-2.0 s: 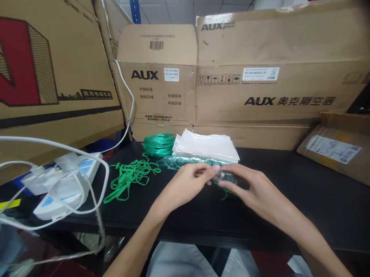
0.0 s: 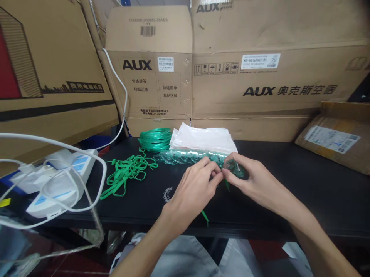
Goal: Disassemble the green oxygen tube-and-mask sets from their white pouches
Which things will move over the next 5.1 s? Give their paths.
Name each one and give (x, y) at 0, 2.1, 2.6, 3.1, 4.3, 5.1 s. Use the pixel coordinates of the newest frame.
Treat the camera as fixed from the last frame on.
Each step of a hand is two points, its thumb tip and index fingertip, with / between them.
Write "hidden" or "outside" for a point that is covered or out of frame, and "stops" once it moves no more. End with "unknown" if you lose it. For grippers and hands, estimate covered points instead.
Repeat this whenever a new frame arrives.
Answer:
clear green oxygen mask: (234, 169) (241, 173) (246, 177) (241, 174) (221, 164) (220, 163)
green elastic strap: (213, 194) (211, 195) (173, 157) (130, 167) hidden hidden
left hand: (222, 173)/(220, 180) (211, 191)/(211, 189) (163, 148)/(166, 146) (121, 155)/(125, 143) (214, 157)/(219, 164) (214, 162)/(221, 164)
right hand: (225, 173)/(225, 172) (230, 174)/(229, 176) (234, 171)/(229, 168) (230, 171)/(228, 169) (218, 168)/(212, 157) (221, 166)/(215, 152)

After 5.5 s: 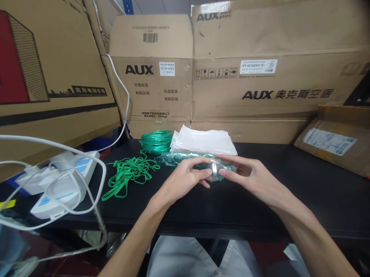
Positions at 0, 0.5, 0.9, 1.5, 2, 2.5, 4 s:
clear green oxygen mask: (219, 170) (221, 169) (221, 169) (222, 169) (221, 173) (223, 174) (228, 191)
metal nose clip: (214, 169) (217, 166) (217, 163) (218, 164) (215, 165) (213, 170) (187, 186)
left hand: (217, 170)/(222, 165) (217, 165)/(212, 160) (221, 167)/(218, 170) (219, 167)/(217, 171) (219, 170)/(218, 161) (217, 179)/(219, 164) (193, 192)/(189, 188)
right hand: (219, 170)/(214, 156) (219, 166)/(214, 156) (219, 166)/(215, 157) (220, 171)/(213, 164) (218, 170)/(210, 166) (218, 179)/(213, 166) (225, 196)/(223, 185)

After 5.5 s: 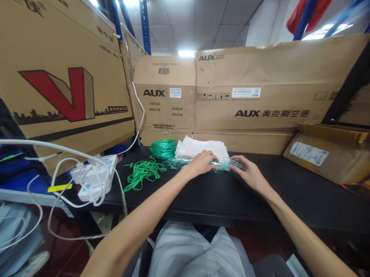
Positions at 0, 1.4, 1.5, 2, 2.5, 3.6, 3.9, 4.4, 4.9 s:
clear green oxygen mask: (234, 164) (222, 168) (222, 168) (224, 168) (225, 167) hidden hidden hidden hidden
left hand: (218, 168)/(219, 162) (214, 168)/(216, 162) (215, 168)/(216, 162) (176, 149)/(177, 152) (169, 158)/(164, 159) (172, 157)/(165, 161) (166, 155)/(162, 156) (166, 152)/(162, 157) (170, 153)/(163, 160)
right hand: (230, 166)/(230, 160) (222, 173)/(217, 162) (223, 172)/(218, 162) (224, 170)/(216, 162) stops

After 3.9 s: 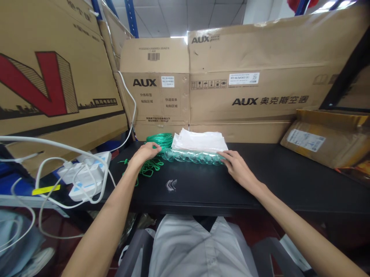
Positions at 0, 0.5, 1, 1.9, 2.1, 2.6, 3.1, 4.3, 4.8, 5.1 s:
left hand: (162, 149)/(157, 150) (161, 145)/(157, 151) (166, 146)/(159, 155) (165, 149)/(161, 150) (161, 150)/(163, 147) (157, 150)/(162, 147) (158, 153)/(163, 151) (169, 191)/(173, 180) (178, 192)/(179, 179) (179, 188)/(180, 180)
right hand: (222, 160)/(215, 153) (222, 160)/(216, 153) (222, 160)/(216, 154) (223, 159)/(217, 153) (223, 160)/(216, 153) (223, 160)/(216, 153) (223, 160)/(216, 154) (200, 175)/(195, 165) stops

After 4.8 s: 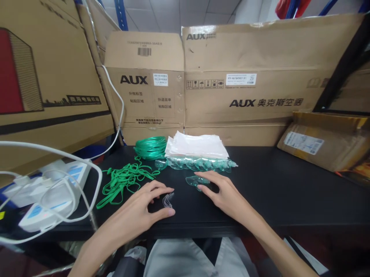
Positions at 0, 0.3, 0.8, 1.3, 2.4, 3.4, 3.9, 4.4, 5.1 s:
clear green oxygen mask: (198, 182) (198, 181) (198, 181) (201, 180) (203, 181) (206, 170) (207, 172) stops
metal nose clip: (169, 200) (169, 200) (173, 197) (186, 172) (192, 176) (197, 164) (198, 167) stops
left hand: (173, 210)/(174, 192) (174, 204)/(176, 193) (177, 204)/(180, 193) (191, 177)/(190, 166) (196, 181)/(198, 171) (201, 168)/(203, 158) (202, 174)/(206, 162) (201, 174)/(203, 161) (200, 175)/(202, 161)
right hand: (199, 186)/(194, 174) (199, 186)/(193, 174) (200, 185)/(194, 173) (200, 183)/(197, 173) (200, 179)/(195, 174) (206, 167)/(202, 162) (206, 168)/(204, 165) (206, 169)/(204, 164) (205, 171)/(202, 165)

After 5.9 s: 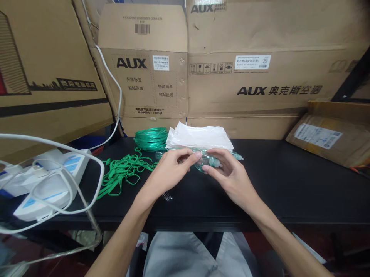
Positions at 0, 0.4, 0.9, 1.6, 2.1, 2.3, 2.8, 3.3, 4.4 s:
clear green oxygen mask: (208, 162) (208, 162) (206, 160) (211, 164) (212, 165) stops
metal nose clip: (200, 155) (204, 155) (206, 154) (209, 157) (209, 159) (209, 159) (209, 161) (211, 162) (213, 166)
left hand: (203, 155)/(197, 167) (204, 155)/(200, 167) (206, 156)/(206, 158) (207, 160)/(207, 157) (205, 160)/(207, 159) (207, 160)/(207, 159) (207, 161)/(209, 162) (210, 162)/(209, 163) (214, 169)/(211, 167)
right hand: (205, 167)/(207, 154) (207, 165)/(209, 156) (207, 166)/(208, 150) (211, 162)/(211, 158) (210, 164)/(210, 161) (209, 165)/(211, 162) (211, 166)/(212, 163) (211, 167)/(213, 165) (214, 170)/(217, 167)

